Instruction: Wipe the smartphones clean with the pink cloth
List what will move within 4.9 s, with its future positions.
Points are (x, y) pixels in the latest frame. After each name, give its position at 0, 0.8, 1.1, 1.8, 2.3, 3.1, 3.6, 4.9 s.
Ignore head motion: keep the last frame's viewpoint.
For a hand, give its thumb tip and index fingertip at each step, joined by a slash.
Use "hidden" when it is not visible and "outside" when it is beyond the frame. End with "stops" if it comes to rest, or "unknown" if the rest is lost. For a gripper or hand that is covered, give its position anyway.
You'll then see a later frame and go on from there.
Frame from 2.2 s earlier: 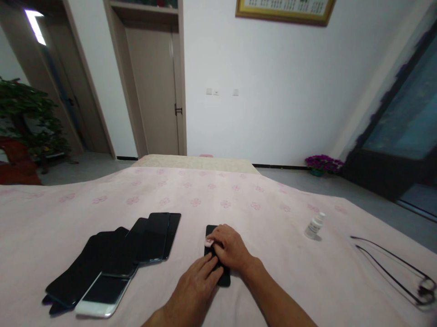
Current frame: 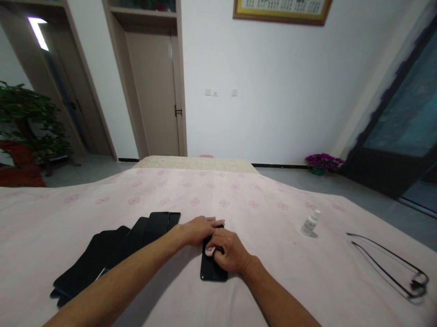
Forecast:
dark smartphone with white sticker on back: (214, 254) (207, 236) (207, 237) (207, 238) (210, 243) stops
pink cloth: (210, 251) (218, 241) (224, 230) (222, 227) (217, 231) (211, 237) (207, 239) (203, 233)
left hand: (205, 241)/(222, 236) (189, 242)/(199, 227) (193, 248)/(193, 234) (205, 253)/(195, 245) (204, 268)/(203, 248) (199, 267)/(206, 256) (198, 271)/(206, 257) (203, 286)/(211, 265)
right hand: (219, 252)/(209, 253) (224, 242)/(217, 242) (228, 231)/(223, 232) (228, 230)/(221, 228) (223, 233)/(215, 230) (219, 237)/(210, 235) (215, 240)/(206, 237) (210, 230)/(203, 229)

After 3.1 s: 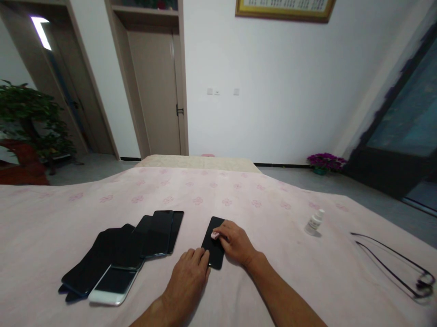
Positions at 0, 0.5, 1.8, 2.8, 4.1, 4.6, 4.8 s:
pink cloth: (215, 235) (211, 238) (207, 232) (212, 242) (217, 256) (224, 240) (225, 239)
left hand: (203, 265)/(210, 255) (202, 269)/(210, 256) (207, 284)/(215, 264) (208, 282)/(216, 263) (196, 256)/(208, 251) (221, 268)/(211, 253) (220, 265)/(212, 253)
right hand: (223, 236)/(214, 234) (218, 238)/(209, 236) (213, 229)/(206, 228) (221, 243)/(211, 243) (226, 257)/(216, 258) (228, 242)/(223, 243) (227, 239)/(224, 240)

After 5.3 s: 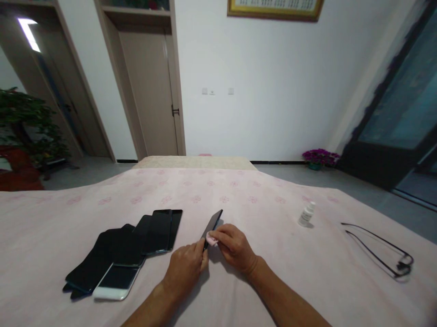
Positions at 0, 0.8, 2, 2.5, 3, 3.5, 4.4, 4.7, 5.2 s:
dark smartphone with white sticker on back: (211, 228) (208, 229) (219, 243) stops
pink cloth: (212, 240) (223, 219) (223, 220) (220, 219) (218, 219) (217, 219) (217, 220) (214, 224) (213, 220)
left hand: (200, 249)/(204, 242) (199, 247)/(204, 243) (219, 267)/(221, 251) stops
right hand: (218, 239)/(209, 233) (226, 221)/(220, 216) (226, 221)/(222, 222) (225, 218)/(218, 219) (222, 218)/(216, 220) (219, 217)/(215, 221) (218, 218)/(215, 221) (216, 221)/(213, 224) (213, 218)/(212, 222)

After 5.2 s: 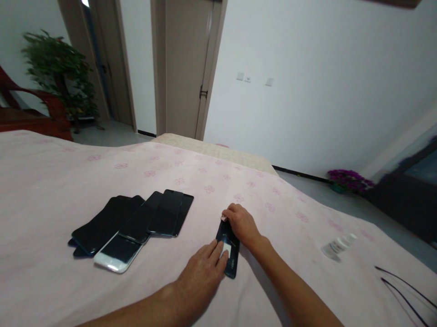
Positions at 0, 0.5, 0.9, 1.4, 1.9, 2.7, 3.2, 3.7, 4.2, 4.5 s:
pink cloth: (224, 217) (225, 222) (224, 229) (230, 236) (238, 224) (238, 228) (236, 235) (221, 258) (232, 262) (232, 265)
left hand: (224, 270)/(228, 253) (223, 269)/(228, 253) (222, 269)/(227, 254) (222, 269)/(228, 254) (221, 269)/(228, 254) (220, 266)/(228, 254) (221, 261)/(228, 246) (211, 259)/(219, 225) (227, 260)/(227, 257) (226, 262)/(221, 266)
right hand: (225, 216)/(223, 219) (227, 220)/(224, 223) (229, 227)/(224, 230) (236, 235)/(228, 236) (244, 225)/(236, 224) (246, 229)/(238, 227) (239, 235)/(233, 235) (229, 261)/(222, 263) (234, 252)/(233, 253) (236, 255)/(235, 256)

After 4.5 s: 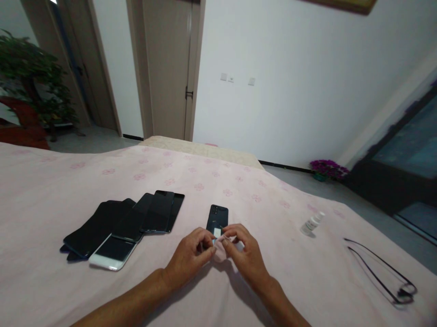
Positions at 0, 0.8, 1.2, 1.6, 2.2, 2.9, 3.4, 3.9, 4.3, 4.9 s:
pink cloth: (221, 249) (218, 246) (220, 252) (221, 260) (211, 266) (217, 264) (247, 271) (239, 270) (240, 266) (234, 266)
left hand: (216, 247)/(212, 251) (209, 238)/(214, 243) (219, 248)/(219, 246) (217, 246)/(219, 247) (214, 242)/(216, 247) (221, 244)/(218, 242) (204, 239)/(210, 235) (202, 250)/(213, 231) (198, 255)/(211, 233) (206, 250)/(217, 234)
right hand: (224, 239)/(223, 241) (225, 235)/(226, 242) (226, 240)/(228, 246) (228, 237)/(231, 244) (221, 252)/(220, 262) (220, 244)/(220, 244) (234, 243)/(238, 246) (232, 239)/(234, 245) (234, 237)/(236, 241) (224, 238)/(229, 244)

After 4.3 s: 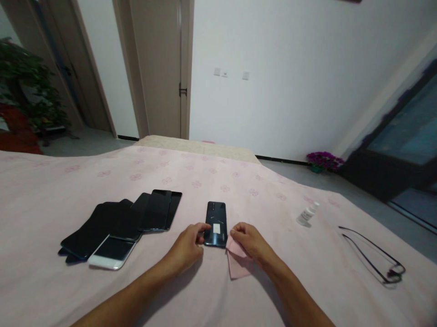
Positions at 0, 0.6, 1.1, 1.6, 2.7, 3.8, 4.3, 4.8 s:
dark smartphone with white sticker on back: (216, 224) (215, 224) (216, 220) (201, 227) (214, 240) stops
pink cloth: (238, 258) (232, 258) (228, 255) (234, 244) (247, 244) (243, 242) stops
left hand: (197, 250)/(209, 228) (204, 245)/(215, 229) (209, 236)/(216, 229) (196, 218)/(199, 217) (218, 233)/(219, 236) (223, 242)/(226, 243) stops
right hand: (232, 230)/(233, 235) (222, 232)/(227, 238) (220, 230)/(225, 234) (232, 232)/(232, 235) (238, 234)/(232, 225) (242, 243)/(230, 234) (242, 242)/(232, 238) (242, 243)/(235, 241)

